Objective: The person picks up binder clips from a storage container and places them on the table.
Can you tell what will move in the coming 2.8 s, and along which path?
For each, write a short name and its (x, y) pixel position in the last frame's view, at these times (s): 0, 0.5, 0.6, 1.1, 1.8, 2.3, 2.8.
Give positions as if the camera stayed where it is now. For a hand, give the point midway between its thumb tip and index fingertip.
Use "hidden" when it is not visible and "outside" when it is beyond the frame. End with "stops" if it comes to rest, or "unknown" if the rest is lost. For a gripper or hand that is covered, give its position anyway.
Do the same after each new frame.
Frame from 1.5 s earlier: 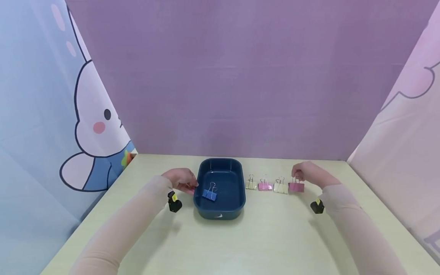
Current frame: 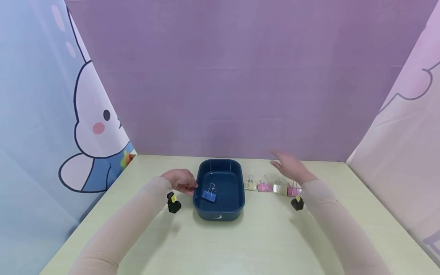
blue binder clip: (209, 196) (209, 196) (209, 196) (209, 201) (271, 155) (312, 183) (311, 192)
right hand: (267, 156) (208, 177) (206, 182) (212, 192) (272, 146) (310, 172) (307, 182)

